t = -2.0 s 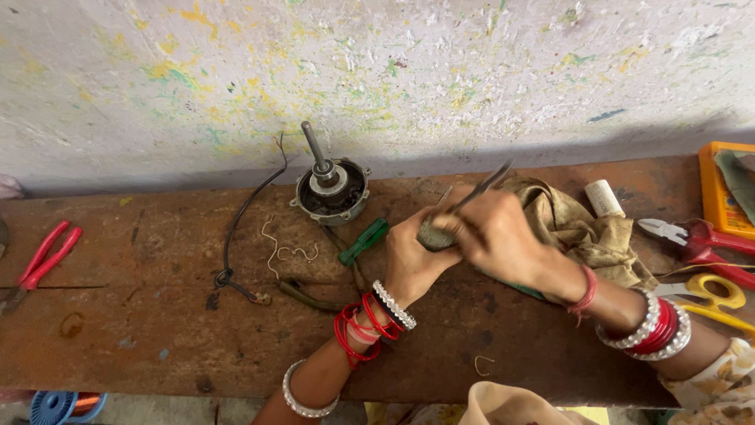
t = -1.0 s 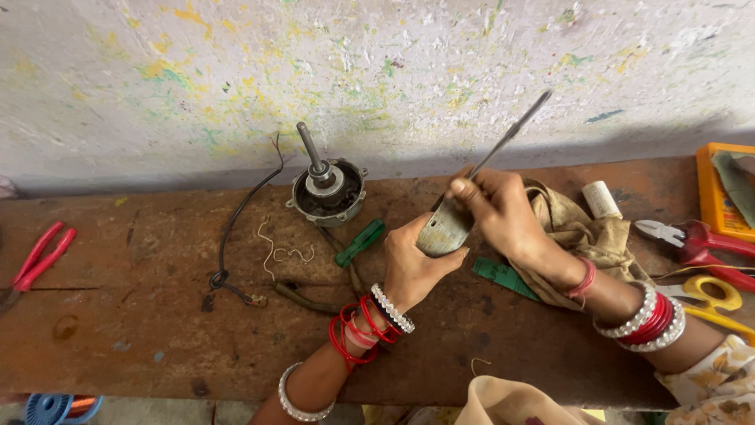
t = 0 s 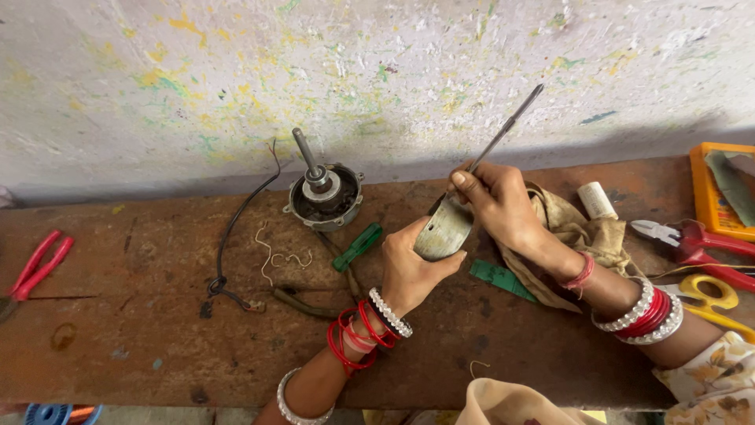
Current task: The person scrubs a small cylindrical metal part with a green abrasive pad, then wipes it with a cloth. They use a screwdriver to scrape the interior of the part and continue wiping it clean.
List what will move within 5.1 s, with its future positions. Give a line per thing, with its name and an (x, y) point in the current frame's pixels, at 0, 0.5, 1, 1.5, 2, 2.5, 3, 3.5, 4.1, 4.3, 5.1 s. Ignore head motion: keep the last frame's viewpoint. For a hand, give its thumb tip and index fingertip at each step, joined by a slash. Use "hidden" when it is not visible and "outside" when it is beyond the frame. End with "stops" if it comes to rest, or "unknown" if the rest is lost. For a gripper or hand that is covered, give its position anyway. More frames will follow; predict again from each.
round grey metal motor cover: (444, 231) (440, 232) (441, 228) (443, 231) (422, 214) (423, 215) (438, 225) (422, 232) hidden hidden (433, 220)
metal screwdriver shaft: (497, 138) (496, 140) (497, 131) (503, 138) (470, 174) (450, 249) stops
dirty beige cloth: (573, 240) (573, 240) (573, 240) (573, 240) (573, 240) (573, 240) (562, 260) (534, 262) (538, 249) (536, 258) (539, 264)
left hand: (462, 252)/(450, 231) (462, 251)/(451, 232) (459, 249)/(447, 233) (461, 251)/(450, 232) (443, 235)/(429, 217) (445, 232)/(431, 217) (459, 247)/(445, 228) (451, 244)/(438, 225) (450, 243)/(436, 217) (452, 246)/(437, 218) (459, 254)/(439, 209)
right hand: (454, 183)/(452, 194) (452, 182)/(452, 192) (455, 179)/(453, 192) (452, 185)/(452, 196) (466, 194)/(480, 204) (482, 215)/(485, 210) (526, 167)/(503, 176) (456, 210)/(438, 202) (444, 248)/(423, 234) (458, 235)/(437, 238) (444, 221)/(440, 162)

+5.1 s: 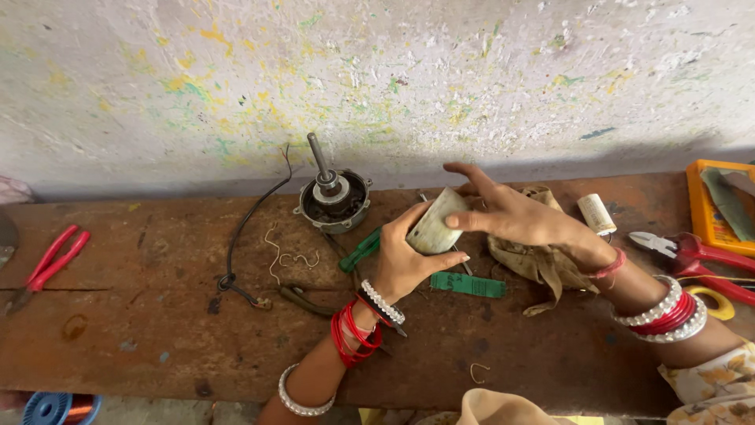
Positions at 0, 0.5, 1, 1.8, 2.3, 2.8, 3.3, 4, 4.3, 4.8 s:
round grey metal motor cover: (438, 222) (398, 202) (415, 211) (434, 221) (442, 230) stops
metal screwdriver shaft: (451, 236) (451, 236) (461, 231) (484, 165) (479, 169) (479, 169) (495, 159) (497, 157) (500, 155) (532, 213)
left hand: (461, 255)/(444, 212) (423, 217)/(403, 195) (436, 226)/(416, 201) (451, 242)/(436, 212) (461, 252)/(446, 218) (461, 251)/(444, 218) (456, 245)/(439, 214) (459, 248)/(443, 217) (449, 245)/(439, 214) (448, 250)/(438, 204)
right hand: (448, 222)/(445, 169) (444, 232)/(460, 222) (457, 237)/(472, 228) (483, 168)/(475, 166) (458, 192)/(465, 177) (455, 200)/(459, 187) (462, 190)/(470, 180) (460, 192)/(468, 184) (472, 172)/(472, 169) (484, 211)/(488, 211)

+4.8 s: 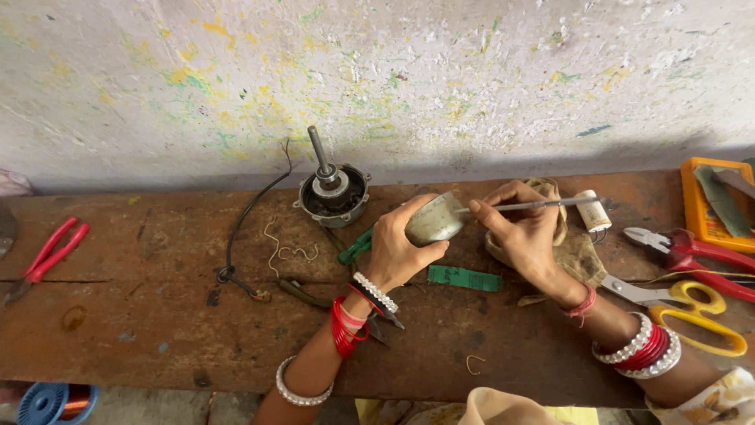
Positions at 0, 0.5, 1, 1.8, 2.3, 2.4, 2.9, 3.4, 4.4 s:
metal screwdriver shaft: (527, 205) (510, 242) (499, 266) (510, 265) (508, 260) (510, 259) (510, 270) stops
left hand: (445, 243)/(436, 198) (433, 240)/(430, 183) (447, 236)/(431, 197) (452, 242)/(437, 205) (454, 245)/(441, 210) stops
right hand: (481, 205)/(485, 206) (466, 222)/(465, 215) (454, 240)/(460, 231) (461, 235)/(467, 230) (465, 229)/(471, 227) (465, 231)/(471, 227) (463, 238)/(468, 234) stops

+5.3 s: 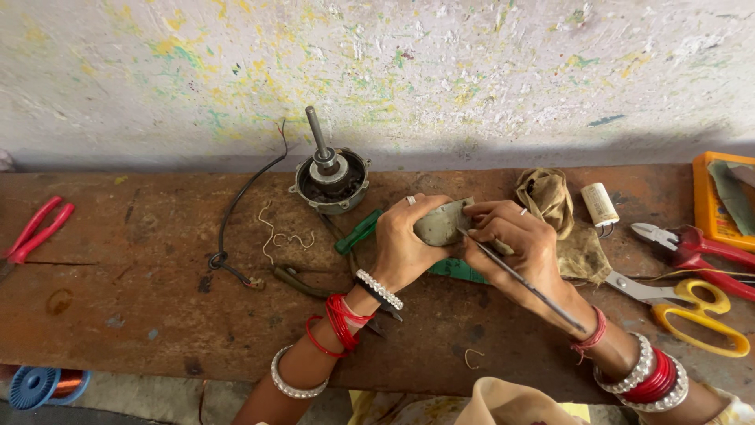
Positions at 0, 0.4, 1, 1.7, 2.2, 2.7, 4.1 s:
metal screwdriver shaft: (520, 279) (528, 273) (525, 261) (527, 270) (522, 261) (526, 265) (531, 274)

